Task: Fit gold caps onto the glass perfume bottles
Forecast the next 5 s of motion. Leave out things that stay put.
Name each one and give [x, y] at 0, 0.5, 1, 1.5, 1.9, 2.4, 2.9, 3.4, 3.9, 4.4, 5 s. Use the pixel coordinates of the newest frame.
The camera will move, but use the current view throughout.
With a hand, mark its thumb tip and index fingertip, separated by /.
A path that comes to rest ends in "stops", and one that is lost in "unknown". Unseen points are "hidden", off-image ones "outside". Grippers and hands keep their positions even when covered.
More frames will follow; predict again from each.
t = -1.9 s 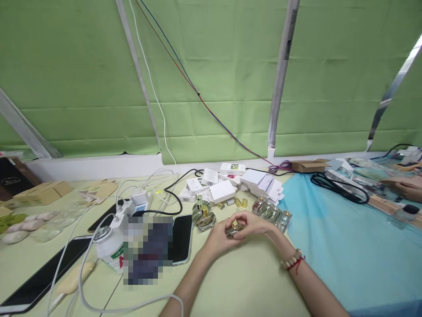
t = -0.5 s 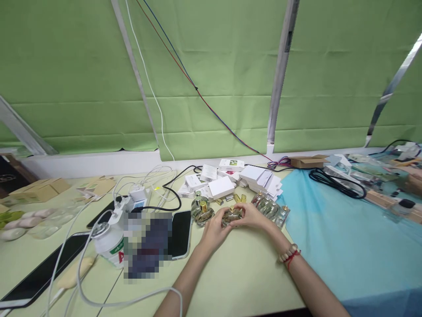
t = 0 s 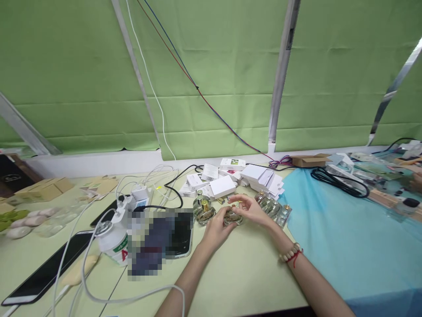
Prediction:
clear oval glass perfume bottle: [233, 217] [234, 218] [234, 219] [234, 218] [234, 219] [235, 218] [235, 218] [239, 228] [239, 229] [239, 229] [242, 243]
gold bottle cap: [237, 197] [237, 197] [237, 197] [237, 197] [237, 197] [237, 197] [237, 197] [240, 199] [241, 213] [233, 214] [223, 215]
left hand: [234, 223]/[232, 208] [237, 226]/[233, 211] [237, 226]/[234, 210] [237, 226]/[234, 210] [237, 226]/[234, 210] [236, 225]/[234, 211] [236, 225]/[235, 212] [243, 233]/[236, 230] [236, 237]/[236, 232] [239, 235]/[236, 229] [244, 247]/[239, 243]
right hand: [232, 210]/[228, 200] [232, 211]/[230, 207] [233, 212]/[232, 208] [232, 213]/[231, 208] [233, 213]/[231, 208] [233, 213]/[232, 209] [235, 209]/[232, 206] [243, 203]/[238, 196] [240, 209]/[236, 197] [235, 211]/[231, 208] [226, 224]/[221, 221]

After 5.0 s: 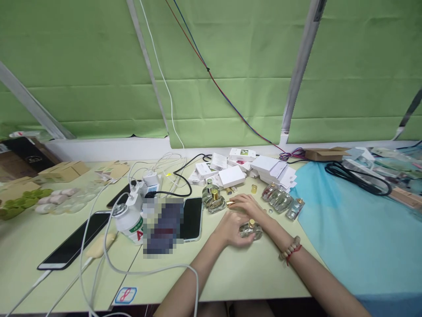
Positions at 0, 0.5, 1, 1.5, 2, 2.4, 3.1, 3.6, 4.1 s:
clear oval glass perfume bottle: [250, 231] [247, 222] [243, 214] [241, 213] [235, 209] [228, 210] [215, 211] stops
pinkish oval glass perfume bottle: [268, 193] [268, 193] [268, 193] [268, 193] [268, 193] [268, 193] [266, 192] [265, 192] [257, 196]
gold bottle cap: [231, 203] [242, 192] [240, 204] [239, 206] [235, 202] [227, 201] [214, 199] stops
left hand: [252, 235]/[248, 231] [246, 227]/[248, 218] [245, 217]/[242, 211] [249, 216]/[243, 207] [238, 210]/[239, 195] [223, 203]/[231, 192] [243, 219]/[243, 224] stops
right hand: [234, 212]/[229, 209] [243, 192]/[240, 186] [242, 208]/[242, 202] [239, 211]/[243, 208] [236, 208]/[232, 199] [236, 213]/[231, 205] [259, 189]/[263, 176] [266, 187]/[263, 176] [258, 185]/[256, 178]

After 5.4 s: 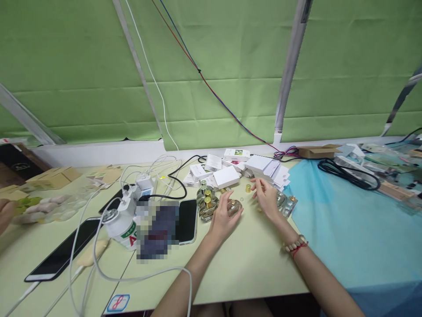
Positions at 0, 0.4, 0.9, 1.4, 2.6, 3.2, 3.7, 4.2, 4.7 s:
pinkish oval glass perfume bottle: [232, 207] [240, 215] [241, 210] [243, 219] [242, 219] [242, 218] [241, 217] [244, 218] [244, 219]
left hand: [240, 210]/[234, 192] [247, 218]/[239, 196] [248, 217]/[240, 204] [249, 224]/[239, 222] [249, 224]/[245, 217] [248, 224]/[244, 220] [250, 223]/[244, 221] [250, 224]/[240, 223] [249, 222]/[239, 223]
right hand: [256, 179]/[250, 183] [249, 193]/[254, 203] [243, 201]/[244, 205] [245, 206]/[246, 205] [244, 216]/[241, 210] [242, 220]/[241, 212] [243, 217]/[235, 205] [247, 194]/[243, 183] [244, 190]/[241, 186]

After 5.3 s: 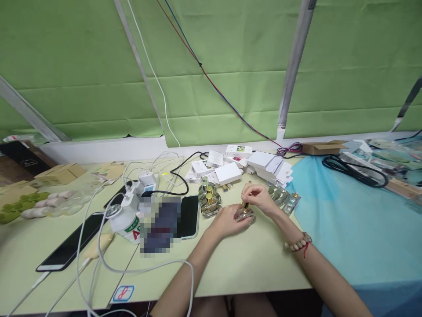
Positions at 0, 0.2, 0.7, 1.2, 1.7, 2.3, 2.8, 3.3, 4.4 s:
pinkish oval glass perfume bottle: [244, 214] [244, 213] [244, 216] [245, 210] [244, 210] [224, 210] [222, 213] [219, 217] [219, 217]
clear oval glass perfume bottle: [274, 192] [274, 192] [274, 192] [274, 192] [274, 192] hidden hidden [253, 192] [257, 224]
gold bottle cap: [246, 205] [245, 208] [245, 211] [245, 205] hidden hidden hidden [219, 205] [219, 205]
left hand: [251, 218]/[242, 218] [251, 218]/[241, 219] [250, 219]/[239, 220] [247, 219]/[245, 199] [245, 212]/[248, 195] [228, 203]/[240, 199] [229, 202]/[234, 203] [251, 226]/[256, 223] [262, 234]/[256, 223]
right hand: [241, 198]/[244, 199] [238, 205]/[242, 205] [235, 194]/[242, 214] [245, 184]/[242, 195] [257, 179]/[252, 187] [255, 182]/[255, 188] [256, 183]/[256, 186] [250, 185]/[249, 177] [248, 193]/[247, 181]

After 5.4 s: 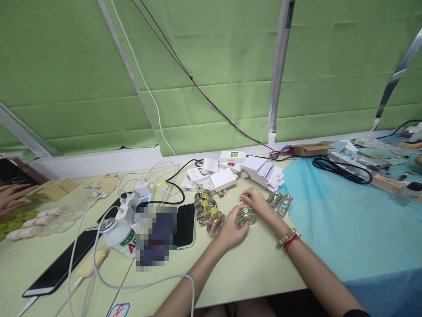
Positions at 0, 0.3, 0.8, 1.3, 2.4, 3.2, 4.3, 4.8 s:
clear oval glass perfume bottle: [246, 217] [247, 222] [254, 237] [248, 224] [238, 215] [238, 215] [239, 215] [243, 221]
left hand: [247, 222]/[249, 209] [247, 228]/[248, 216] [257, 242]/[249, 237] [252, 227]/[245, 224] [242, 217]/[242, 204] [242, 220]/[245, 206] [243, 219]/[246, 206] [243, 226]/[246, 220]
right hand: [241, 196]/[241, 198] [242, 191]/[239, 193] [239, 215]/[237, 212] [238, 205]/[236, 204] [237, 207]/[232, 206] [239, 216]/[235, 210] [238, 216]/[230, 205] [238, 193]/[236, 190]

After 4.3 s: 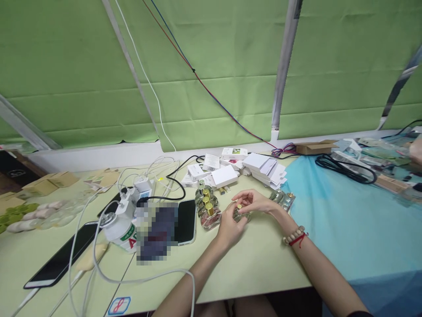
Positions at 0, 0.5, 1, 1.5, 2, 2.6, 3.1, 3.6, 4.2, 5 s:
clear oval glass perfume bottle: [240, 212] [245, 219] [245, 221] [249, 217] [249, 217] [249, 218] [249, 217] [247, 218] [247, 217] [242, 212]
small gold spray nozzle: [239, 206] [241, 213] [242, 215] hidden hidden hidden hidden hidden hidden hidden
left hand: [244, 217]/[247, 203] [244, 224]/[247, 217] [245, 226]/[250, 219] [246, 220]/[251, 211] [246, 220]/[250, 212] [251, 224]/[251, 216] [254, 221]/[251, 213] [252, 221]/[251, 214] [252, 220]/[250, 212] [246, 209]/[244, 203]
right hand: [239, 214]/[231, 202] [239, 190]/[238, 187] [244, 195]/[238, 191] [242, 196]/[237, 195] [245, 200]/[242, 196] [245, 193]/[241, 189] [240, 198]/[237, 198] [251, 185]/[245, 182] [253, 198]/[249, 197] [242, 200]/[238, 196]

